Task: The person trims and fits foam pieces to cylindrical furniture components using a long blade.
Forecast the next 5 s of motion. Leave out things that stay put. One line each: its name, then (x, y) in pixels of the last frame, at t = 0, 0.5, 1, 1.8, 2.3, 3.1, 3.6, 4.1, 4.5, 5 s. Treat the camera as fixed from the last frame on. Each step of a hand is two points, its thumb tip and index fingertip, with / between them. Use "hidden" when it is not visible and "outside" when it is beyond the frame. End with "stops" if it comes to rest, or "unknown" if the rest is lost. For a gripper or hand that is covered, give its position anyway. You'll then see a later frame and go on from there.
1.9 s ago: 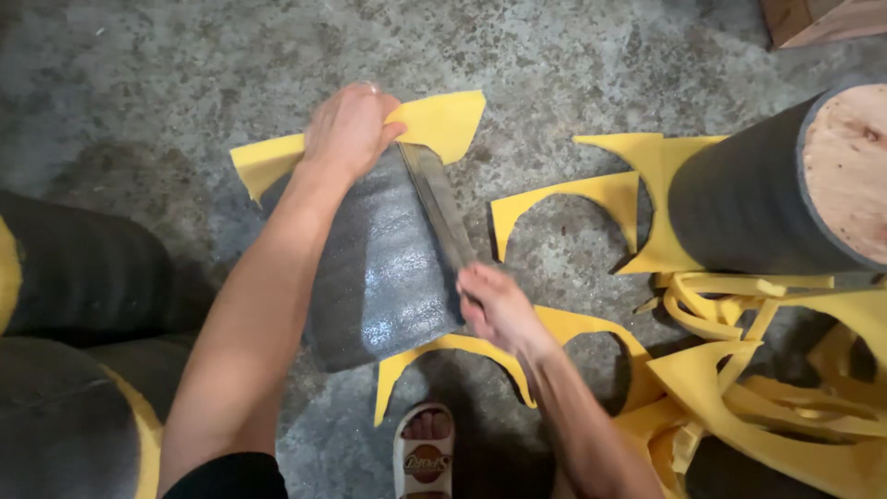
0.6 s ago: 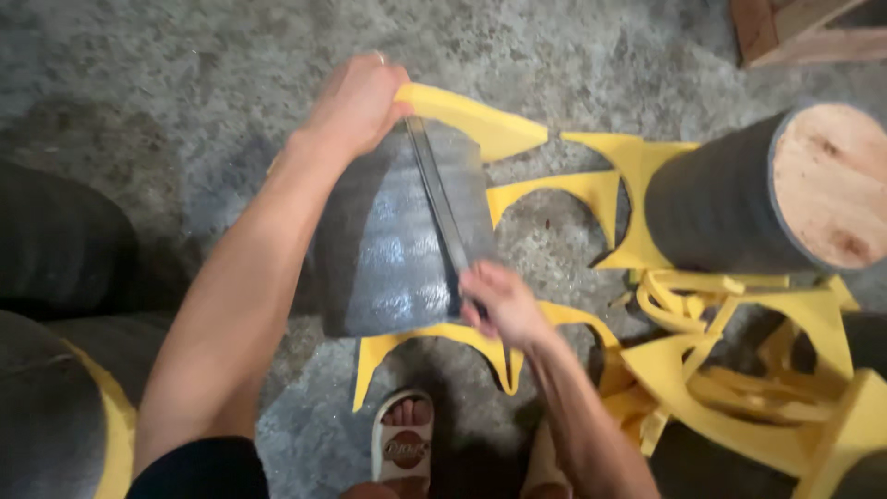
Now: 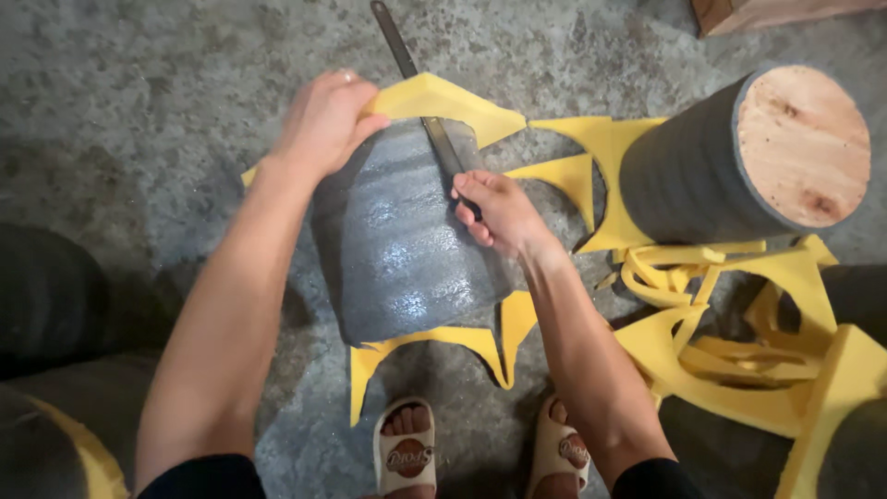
long metal blade: (431, 122) (403, 134) (467, 152) (456, 167) (449, 166) (422, 141) (432, 163) (424, 109) (427, 114) (407, 137)
gray cylinder with yellow foam end: (409, 229) (412, 227) (437, 222) (385, 278) (386, 228) (391, 234) (385, 229) (397, 237) (403, 237) (393, 237)
left hand: (386, 125)/(375, 105) (399, 110)/(384, 99) (370, 124)/(347, 91) (342, 313)/(278, 278) (416, 101)/(419, 94) (434, 103)/(427, 101) (352, 137)/(345, 107) (392, 124)/(387, 106) (402, 118)/(395, 106) (406, 119)/(396, 108)
right hand: (458, 180)/(458, 199) (433, 212)/(440, 235) (518, 250)/(513, 264) (490, 240)/(481, 248) (471, 200)/(461, 212) (449, 198)/(448, 218) (460, 237)/(459, 256) (449, 187)/(446, 208) (449, 190)/(448, 210) (429, 212)/(433, 234)

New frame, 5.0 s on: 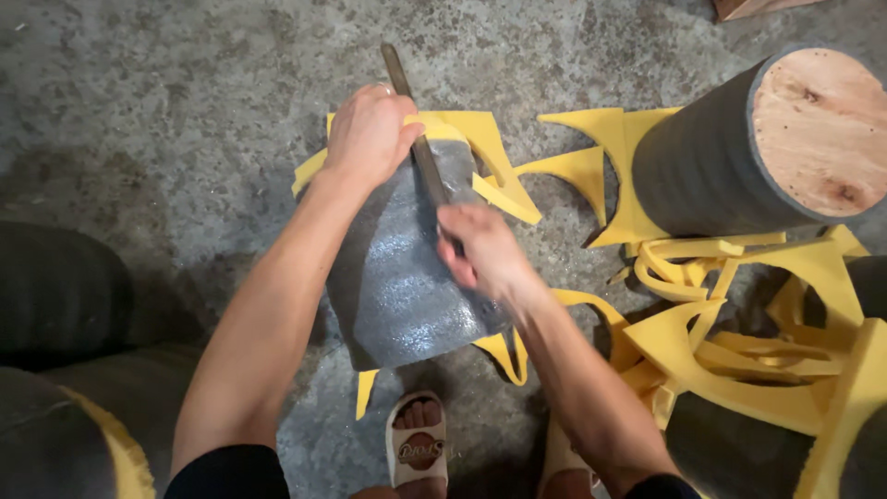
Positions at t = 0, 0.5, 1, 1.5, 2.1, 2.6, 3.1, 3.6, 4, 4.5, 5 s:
long metal blade: (421, 150) (436, 138) (410, 174) (423, 265) (427, 306) (394, 198) (365, 105) (434, 162) (596, 270) outside outside
gray cylinder with yellow foam end: (409, 249) (423, 247) (417, 254) (440, 247) (441, 258) (411, 256) (206, 173) (236, 185) stops
arched yellow foam offcut: (557, 164) (557, 164) (557, 164) (557, 164) (557, 164) (557, 164) (557, 164) (557, 175) (513, 193) (473, 216) (473, 216)
arched yellow foam offcut: (491, 344) (491, 344) (491, 344) (491, 344) (491, 344) (491, 344) (491, 344) (491, 344) (473, 337) (421, 299) (421, 299)
large arched yellow foam offcut: (464, 122) (464, 122) (464, 122) (464, 122) (464, 122) (464, 122) (464, 122) (464, 122) (464, 122) (464, 122) (511, 222)
wedge-shaped yellow foam offcut: hidden (430, 113) (446, 119) (437, 102) (541, 76) hidden hidden hidden hidden hidden hidden
left hand: (420, 131)/(410, 121) (404, 142)/(391, 131) (421, 145)/(408, 131) (398, 143)/(389, 138) (468, 115)/(462, 99) (304, 241)/(309, 227) (132, 192)/(69, 154) (353, 351)/(324, 307) (428, 362)/(423, 324) (402, 190)/(374, 148) (458, 236)/(441, 194)
right hand: (444, 224)/(448, 245) (466, 218)/(469, 239) (437, 241)/(441, 265) (444, 330)/(442, 342) (493, 386)/(494, 401) (509, 198)/(506, 201) (423, 183)/(427, 182) (491, 189)/(486, 178) (660, 287)/(658, 282) (863, 263)/(854, 275) outside

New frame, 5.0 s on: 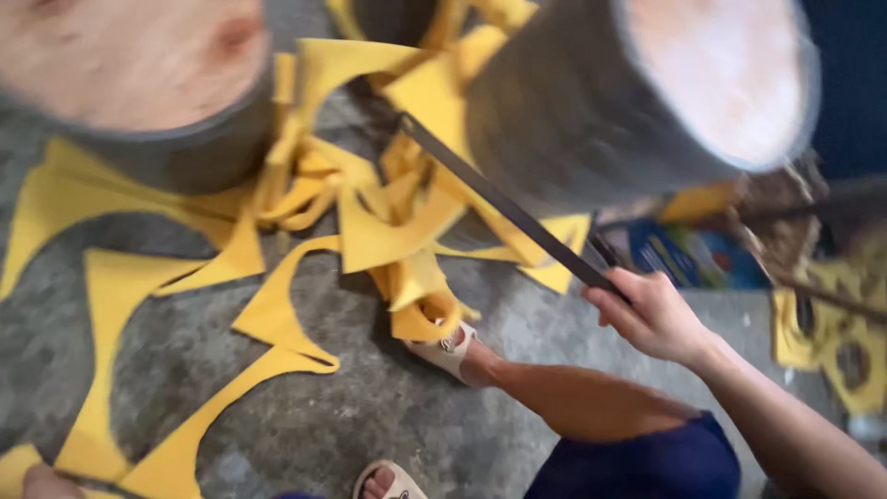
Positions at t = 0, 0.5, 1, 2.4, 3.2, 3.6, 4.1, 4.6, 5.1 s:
long metal blade: (506, 208) (617, 303) (602, 402) (443, 378) (449, 241) (276, 225) (326, 251) (399, 307) (233, 387)
gray cylinder with wooden end and square foam sheet: (146, 83) (146, 83) (146, 83) (146, 83) (174, 276) (57, 434) (147, 453) outside (308, 481)
large arched yellow foam offcut: (21, 464) (149, 409) (289, 348) (256, 239) outside stops
left hand: (123, 418)/(39, 435) (364, 372)/(331, 345) (488, 457)/(472, 427) (191, 295)/(124, 254) (273, 441)/(214, 429) outside outside outside (206, 480)/(147, 476)
right hand: (588, 298)/(589, 301) (710, 389)/(706, 389) (659, 453)/(654, 446) (509, 435)/(504, 431) (477, 352)/(465, 359) (300, 311)/(292, 312) (376, 376)/(357, 364) (464, 399)/(450, 411) (383, 432)/(369, 435)

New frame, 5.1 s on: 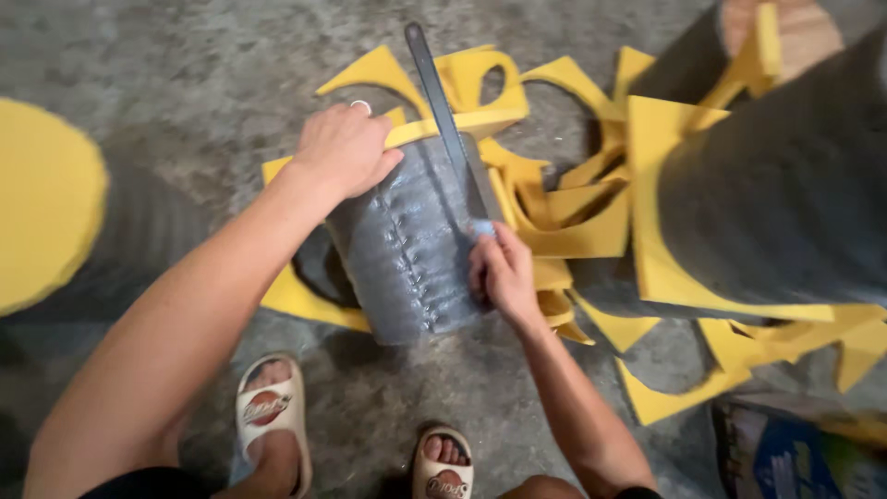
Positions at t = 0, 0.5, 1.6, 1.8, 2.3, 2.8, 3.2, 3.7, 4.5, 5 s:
long metal blade: (443, 125) (388, 95) (373, 181) (374, 164) (334, 180) (411, 191) (436, 151) (438, 195) (418, 209) (382, 184)
gray cylinder with wooden end and square foam sheet: (413, 238) (389, 224) (384, 227) (389, 220) (383, 217) (411, 207) (435, 203) stops
left hand: (396, 155)/(379, 131) (368, 127)/(359, 121) (345, 112)/(343, 108) (322, 151)/(309, 133) (314, 145)/(297, 136) (368, 115)/(349, 89) (389, 131)/(382, 122) (393, 129)/(383, 124) (360, 133)/(354, 134) (357, 135)/(349, 131)
right hand: (480, 237)/(469, 235) (422, 156)/(426, 160) (404, 219)/(408, 237) (404, 198)/(400, 212) (373, 227)/(379, 243) (456, 256)/(460, 271) (468, 199)/(469, 212) (476, 261)/(484, 282) (464, 277)/(472, 296) (424, 236)/(435, 248)

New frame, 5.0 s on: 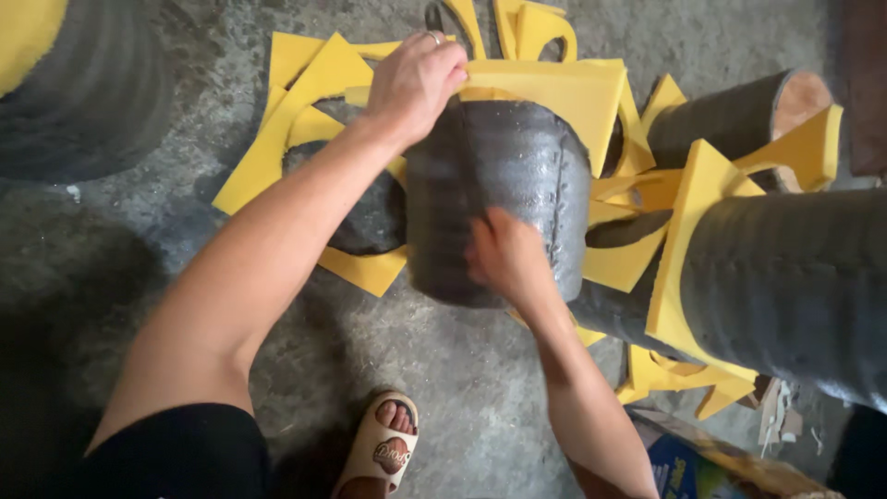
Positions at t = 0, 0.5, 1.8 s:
long metal blade: (464, 146) (480, 165) (591, 217)
gray cylinder with wooden end and square foam sheet: (496, 191) (476, 203) (507, 281)
left hand: (467, 74)/(461, 65) (383, 207)/(410, 216) (577, 210)/(589, 181)
right hand: (479, 225)/(481, 240) (540, 248)/(544, 242) (583, 256)/(573, 261)

